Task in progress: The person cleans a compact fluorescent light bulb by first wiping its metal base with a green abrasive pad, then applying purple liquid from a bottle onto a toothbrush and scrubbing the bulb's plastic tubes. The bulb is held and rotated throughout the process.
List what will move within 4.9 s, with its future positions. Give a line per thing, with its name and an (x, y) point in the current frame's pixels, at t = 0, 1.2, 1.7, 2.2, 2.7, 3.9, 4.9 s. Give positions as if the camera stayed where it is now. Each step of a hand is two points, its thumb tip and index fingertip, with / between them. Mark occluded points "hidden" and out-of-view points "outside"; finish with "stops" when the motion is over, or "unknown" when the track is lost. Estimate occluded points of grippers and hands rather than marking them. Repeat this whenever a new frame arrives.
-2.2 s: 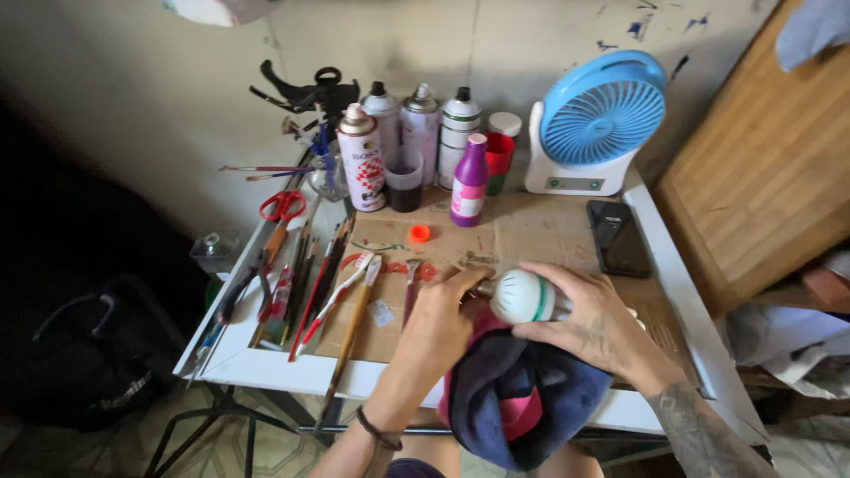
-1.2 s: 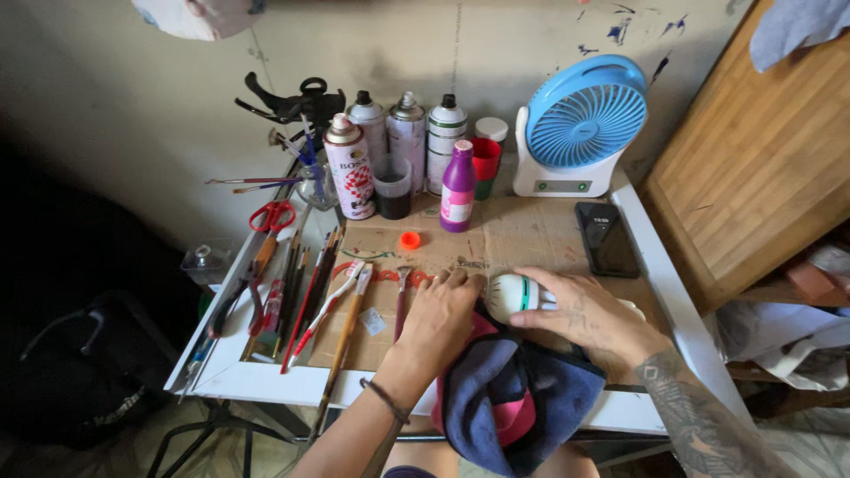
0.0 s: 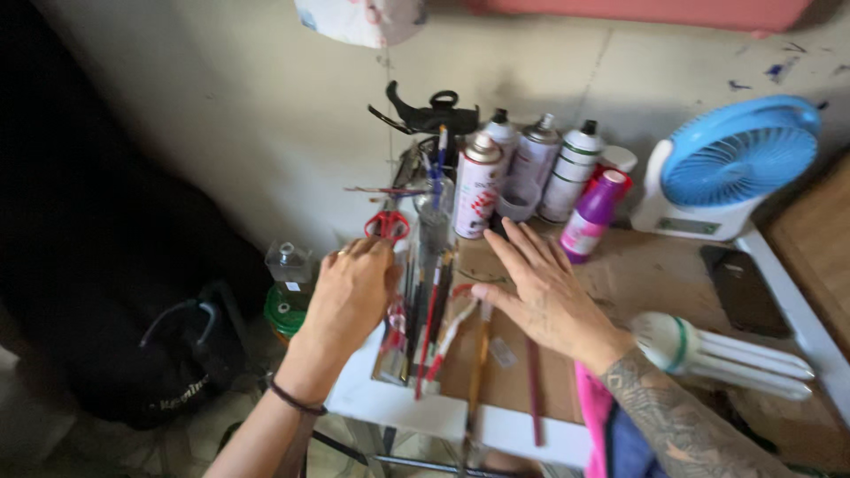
white compact fluorescent bulb: (701, 352) (701, 352) (701, 352) (701, 352) (685, 348) (720, 382) (712, 415)
green abrasive pad: hidden hidden hidden (316, 185) (530, 295) (635, 372) (643, 418)
left hand: (395, 267)/(386, 254) (409, 164)/(423, 142) (406, 132)/(404, 125) (317, 174)/(316, 175) (540, 310)/(536, 296) (642, 363)/(631, 343) (657, 415)/(653, 401)
right hand: (480, 292)/(495, 231) (458, 244)/(469, 195) (465, 248)/(475, 197) (569, 259)/(579, 205) (675, 385)/(654, 304) (702, 424)/(686, 335) (679, 449)/(704, 384)

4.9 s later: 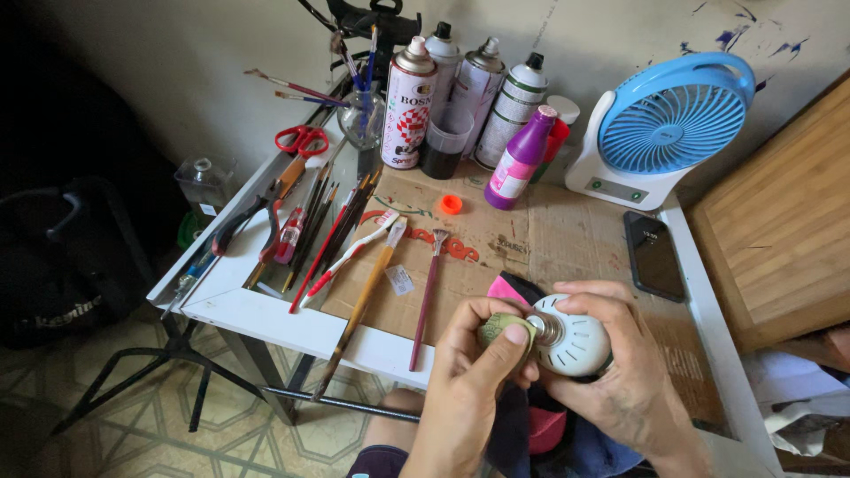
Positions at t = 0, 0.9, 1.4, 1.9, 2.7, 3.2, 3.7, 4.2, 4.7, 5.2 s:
white compact fluorescent bulb: (574, 339) (571, 343) (564, 342) (553, 345) (566, 355) stops
green abrasive pad: (505, 333) (503, 341) (487, 348) (482, 367) (487, 385) (488, 380) (487, 371) (479, 377) (475, 363) (473, 366)
left hand: (517, 330)/(519, 319) (524, 336)/(525, 327) (516, 334)/(509, 334) (498, 352)/(495, 348) (518, 370)/(508, 371) (522, 367)/(508, 372) (516, 358)/(507, 362) (508, 368)/(500, 372) (499, 349)/(493, 356) (500, 354)/(493, 359)
right hand: (538, 372)/(570, 303) (524, 364)/(577, 319) (520, 357)/(569, 316) (529, 348)/(543, 324) (524, 349)/(558, 346) (520, 355)/(552, 347) (519, 355)/(549, 346) (513, 355)/(548, 348) (510, 357)/(546, 348) (507, 359)/(544, 348)

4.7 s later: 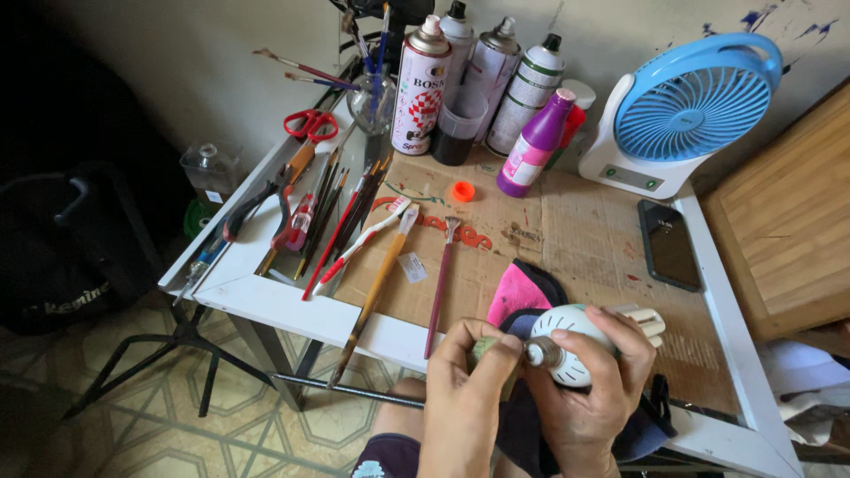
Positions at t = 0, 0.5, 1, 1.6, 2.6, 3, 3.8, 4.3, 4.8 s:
white compact fluorescent bulb: (582, 340) (581, 339) (581, 340) (651, 313) (657, 322) (646, 331) (648, 326) (635, 324) (628, 320)
green abrasive pad: (489, 351) (487, 354) (482, 349) (595, 328) (564, 289) (579, 293) (583, 290) (606, 298) (600, 293)
left hand: (512, 337)/(506, 344) (514, 342)/(507, 346) (489, 329)/(490, 331) (630, 333)/(619, 324) (585, 278)/(575, 277) (615, 288)/(598, 289) (594, 289)/(582, 291) (642, 316)/(642, 275) (642, 302)/(642, 271)
right hand: (523, 345)/(561, 336) (520, 347)/(560, 336) (520, 344)/(557, 332) (629, 323)/(641, 283) (663, 309)/(646, 266) (640, 318)/(612, 281) (647, 305)/(615, 268) (625, 341)/(607, 265) (575, 348)/(615, 269)

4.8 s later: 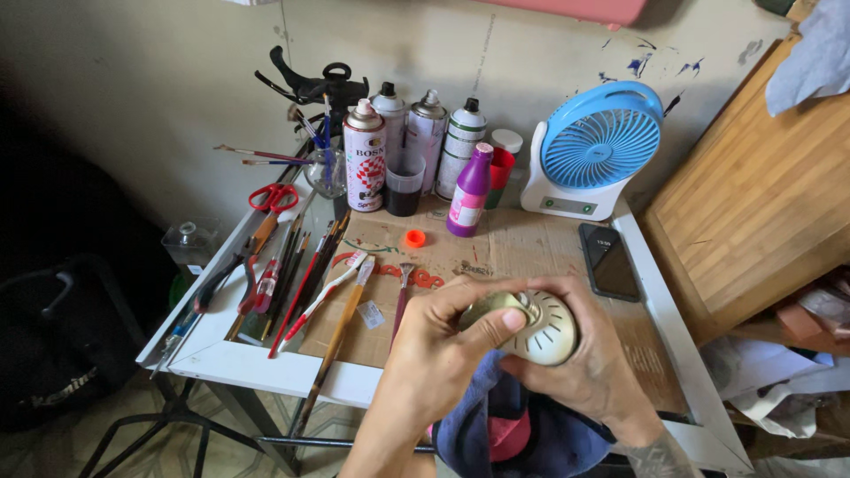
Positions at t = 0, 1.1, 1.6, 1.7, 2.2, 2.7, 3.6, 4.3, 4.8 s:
white compact fluorescent bulb: (542, 332) (564, 331) (552, 325) (554, 327) (553, 314) (537, 312) (537, 385) (523, 387) (530, 387)
green abrasive pad: (497, 312) (529, 308) (509, 299) (510, 299) (515, 298) (456, 288) (432, 372) (428, 384) (430, 378)
left hand: (525, 315)/(529, 290) (562, 321)/(563, 286) (537, 309)/(541, 282) (519, 299)/(528, 281) (548, 311)/(540, 269) (470, 290)/(475, 284) (441, 362)/(444, 365) (443, 376)/(444, 374) (437, 369)/(431, 363)
right hand: (503, 363)/(526, 290) (548, 367)/(542, 288) (512, 361)/(532, 275) (523, 358)/(533, 276) (521, 348)/(531, 271) (537, 344)/(528, 267) (512, 370)/(489, 349) (502, 394)/(486, 361) (503, 386)/(488, 361)

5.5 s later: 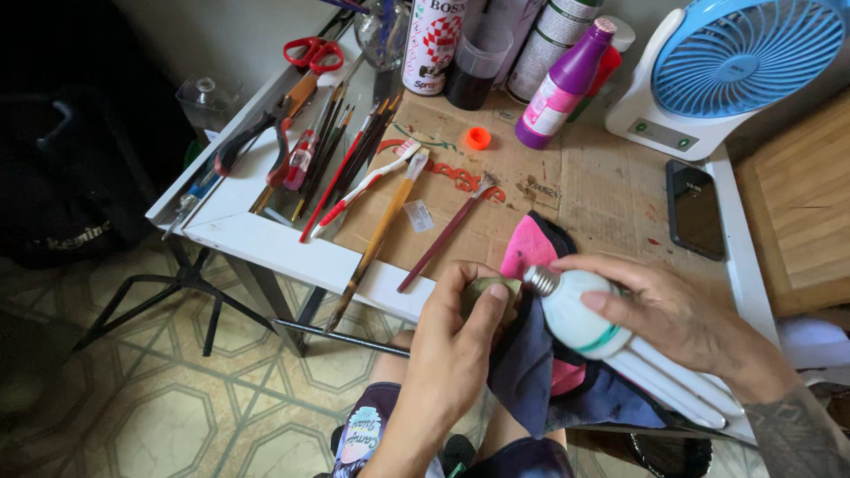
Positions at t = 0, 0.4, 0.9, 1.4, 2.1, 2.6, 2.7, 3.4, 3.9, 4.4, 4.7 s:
white compact fluorescent bulb: (606, 332) (605, 317) (600, 314) (638, 326) (602, 349) (607, 349) (605, 351) (582, 364) (605, 360) stops
green abrasive pad: (491, 295) (490, 292) (507, 272) (497, 271) (518, 261) (533, 246) (538, 250) (521, 264) (545, 261) (545, 259) (553, 263)
left hand: (501, 288)/(503, 287) (500, 283)/(498, 283) (522, 261)/(514, 261) (518, 264)/(514, 262) (528, 262)/(528, 261) (544, 241)/(545, 242) (547, 250)/(546, 249) (527, 255)/(533, 261) (549, 258)/(552, 264) (556, 254)/(555, 253) (556, 260)/(555, 259)
right hand: (584, 303)/(557, 277) (562, 339)/(553, 276) (564, 343)/(555, 274) (641, 297)/(613, 241) (659, 311)/(551, 287) (666, 311)/(555, 306) (658, 313)/(558, 308) (621, 354)/(555, 291) (655, 320)/(548, 320) (652, 319)/(553, 316) (647, 325)/(562, 332)

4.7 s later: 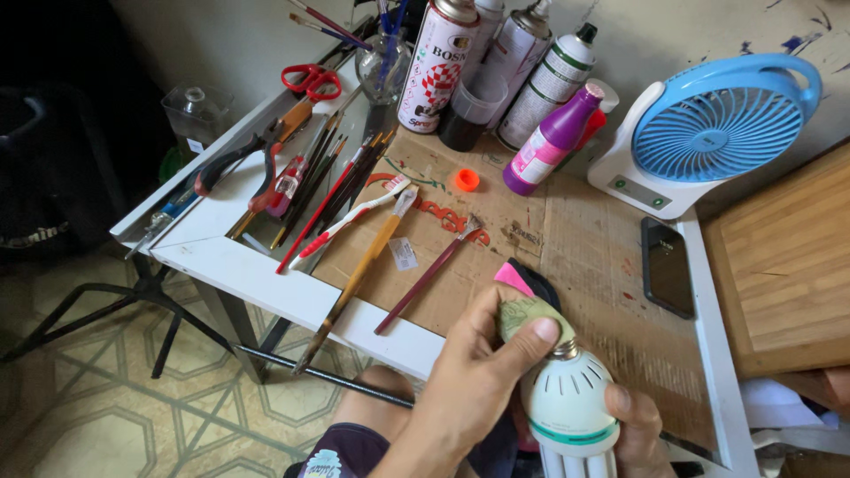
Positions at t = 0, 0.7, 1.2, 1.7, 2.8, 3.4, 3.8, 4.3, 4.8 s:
white compact fluorescent bulb: (574, 422) (573, 418) (572, 414) (567, 409) (560, 410) (663, 365) (633, 341) (637, 332) (616, 313)
green abrasive pad: (534, 321) (515, 325) (508, 322) (502, 315) hidden (431, 223) stops
navy and pink cloth: (507, 432) (507, 432) (507, 432) (507, 432) (507, 432) (507, 432) (552, 411) (541, 406) (520, 399)
left hand: (537, 319)/(536, 317) (524, 320)/(522, 318) (518, 317)/(514, 320) (520, 317)/(510, 313) (452, 214)/(449, 207) (490, 333)/(481, 329) (550, 365)/(538, 346) (564, 324)/(551, 304) (468, 161)/(466, 166)
right hand: (622, 389)/(536, 387) (623, 384)/(524, 366) (623, 377)/(517, 369) (619, 370)/(523, 360) (593, 334)/(525, 335) (654, 329)/(637, 309) (614, 322)/(606, 296) (644, 384)/(673, 319) (640, 360)/(652, 312)

